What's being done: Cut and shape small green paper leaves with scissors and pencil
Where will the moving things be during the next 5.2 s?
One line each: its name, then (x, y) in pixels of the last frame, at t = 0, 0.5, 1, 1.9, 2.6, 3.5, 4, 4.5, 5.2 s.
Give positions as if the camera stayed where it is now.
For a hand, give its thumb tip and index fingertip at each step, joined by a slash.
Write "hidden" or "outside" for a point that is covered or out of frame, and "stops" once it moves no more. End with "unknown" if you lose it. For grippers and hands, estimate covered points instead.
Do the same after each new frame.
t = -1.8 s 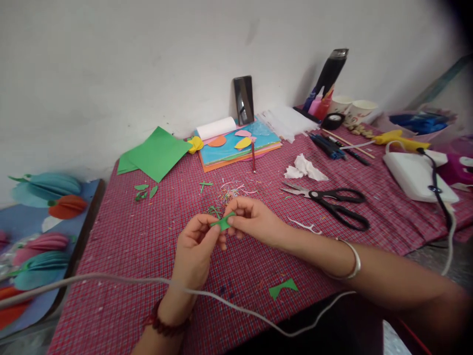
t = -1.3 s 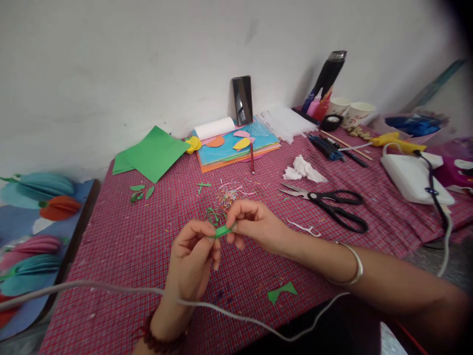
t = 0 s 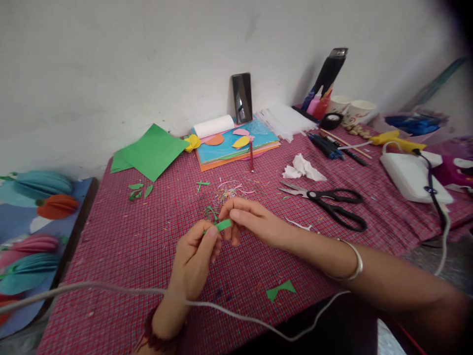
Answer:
small green paper leaf piece: (224, 225) (222, 229) (219, 217) (205, 222) (186, 220) (177, 218) (180, 220) stops
black-handled scissors: (322, 199) (322, 199) (322, 199) (322, 199) (339, 202) (235, 230) (230, 233) stops
left hand: (217, 228)/(220, 245) (222, 232)/(225, 236) (212, 221)/(211, 241) (220, 225)/(214, 224) (198, 219)/(196, 221) (186, 216)/(185, 218) (190, 217)/(188, 222) stops
right hand: (227, 217)/(223, 222) (224, 225)/(231, 232) (228, 214)/(237, 218) (340, 212)/(321, 197) (347, 212)/(330, 194) (242, 253)/(223, 227) (236, 252)/(222, 232) (236, 251)/(225, 237) (235, 254)/(221, 234)

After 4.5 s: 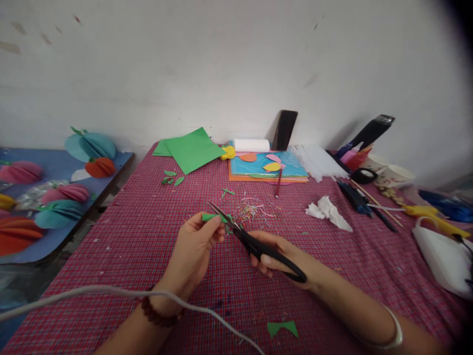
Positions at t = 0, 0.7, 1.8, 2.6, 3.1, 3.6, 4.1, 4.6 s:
small green paper leaf piece: (214, 218) (214, 218) (219, 214) (218, 214) (217, 214) (218, 216) (224, 220) (224, 220)

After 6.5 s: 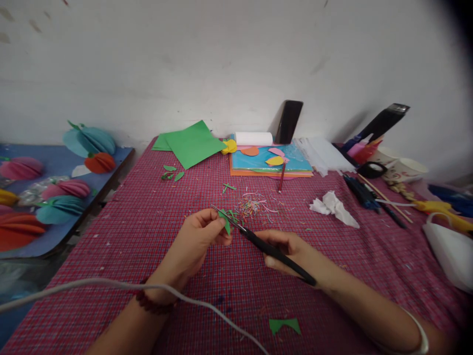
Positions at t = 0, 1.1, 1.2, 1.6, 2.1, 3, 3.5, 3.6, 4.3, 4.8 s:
small green paper leaf piece: (225, 223) (242, 233) (248, 234) (249, 234) (253, 236) (254, 240) (252, 240) (255, 237) (255, 232) (261, 234)
black-handled scissors: (261, 244) (299, 194) stops
left hand: (230, 220)/(224, 229) (250, 237)/(247, 232) (252, 239)/(250, 235) (255, 238)/(252, 236) (252, 232)/(251, 233) (251, 232)/(248, 241) (253, 234)/(243, 239) (253, 237)/(244, 243) (251, 241)/(246, 247) (256, 241)/(255, 246)
right hand: (262, 266)/(246, 241) (278, 221)/(268, 228) (265, 233)/(259, 243) (258, 241)/(260, 242) (258, 245)/(263, 244) (254, 243)/(257, 246) (256, 240)/(260, 243) (259, 233)/(263, 238) (261, 232)/(263, 238) (260, 233)/(267, 239)

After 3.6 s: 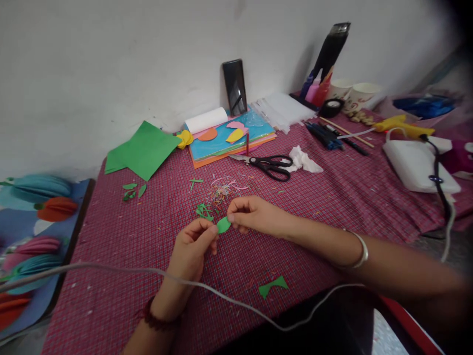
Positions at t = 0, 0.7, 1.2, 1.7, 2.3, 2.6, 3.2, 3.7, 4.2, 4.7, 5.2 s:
small green paper leaf piece: (223, 225) (223, 220) (229, 219) (231, 225) (232, 223) (230, 224) (224, 225) (225, 235) (222, 234) (228, 240) (229, 239)
red and black pencil: (247, 144) (247, 144) (247, 144) (247, 144) (247, 144) (247, 144) (247, 144) (247, 144) (247, 147) (266, 121) (251, 217)
left hand: (220, 227)/(216, 235) (223, 229)/(221, 237) (225, 228)/(228, 232) (222, 235)/(223, 232) (221, 228)/(223, 228) (232, 235)/(231, 242) (228, 238)/(226, 242) (220, 239)/(227, 241) (218, 236)/(223, 236) (226, 258)/(232, 249) (226, 266)/(233, 248)
right hand: (227, 220)/(231, 223) (224, 219)/(230, 224) (228, 219)/(235, 222) (228, 217)/(235, 221) (228, 213)/(235, 217) (227, 216)/(234, 218) (224, 226)/(231, 227) (229, 214)/(234, 218) (255, 150)/(246, 149) (267, 121)/(263, 125) (238, 224)/(235, 227)

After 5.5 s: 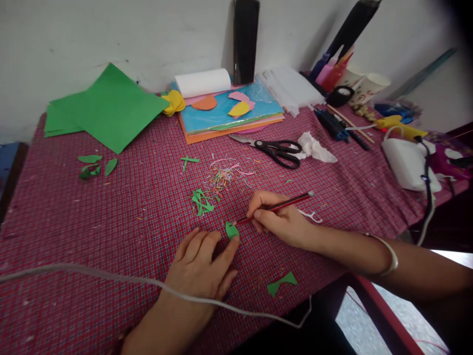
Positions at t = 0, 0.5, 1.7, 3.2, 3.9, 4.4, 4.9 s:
red and black pencil: (273, 208) (272, 211) (279, 207) (279, 210) (281, 215) (278, 211) (275, 215)
right hand: (255, 214)/(253, 219) (254, 215)/(252, 223) (261, 218)/(261, 226) (260, 216)/(261, 226) (262, 222)/(264, 233) (259, 217)/(260, 226) (256, 221)/(256, 229)

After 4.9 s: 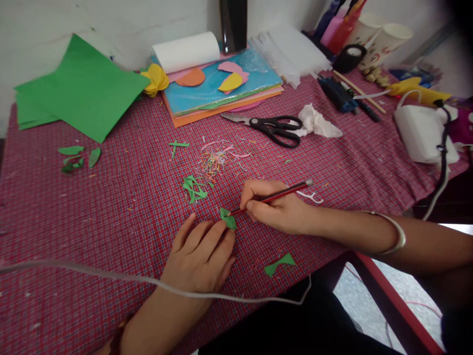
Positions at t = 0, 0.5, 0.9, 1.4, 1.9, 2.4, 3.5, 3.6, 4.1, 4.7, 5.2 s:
small green paper leaf piece: (228, 219) (228, 219) (228, 219) (228, 219) (235, 200) (244, 178) (225, 224) (226, 222) (224, 214) stops
red and black pencil: (270, 198) (270, 198) (274, 196) (274, 197) (293, 154) (326, 137) (298, 164) (297, 166) (299, 166) (274, 190) (267, 196)
left hand: (230, 251)/(236, 235) (230, 250)/(235, 235) (230, 250)/(236, 235) (231, 250)/(236, 236) (227, 217)/(234, 213) (267, 182)/(264, 182) (230, 233)/(226, 242) (227, 229)/(224, 237) (222, 219)/(220, 204) (232, 245)/(233, 228) (234, 243)/(234, 225)
right hand: (250, 205)/(250, 214) (252, 208)/(253, 216) (256, 206)/(257, 216) (256, 206)/(257, 214) (275, 157)/(273, 161) (306, 140)/(301, 145) (273, 169)/(274, 184) (274, 170)/(274, 185) (273, 173)/(273, 187) (255, 199)/(255, 205) (249, 202)/(247, 208)

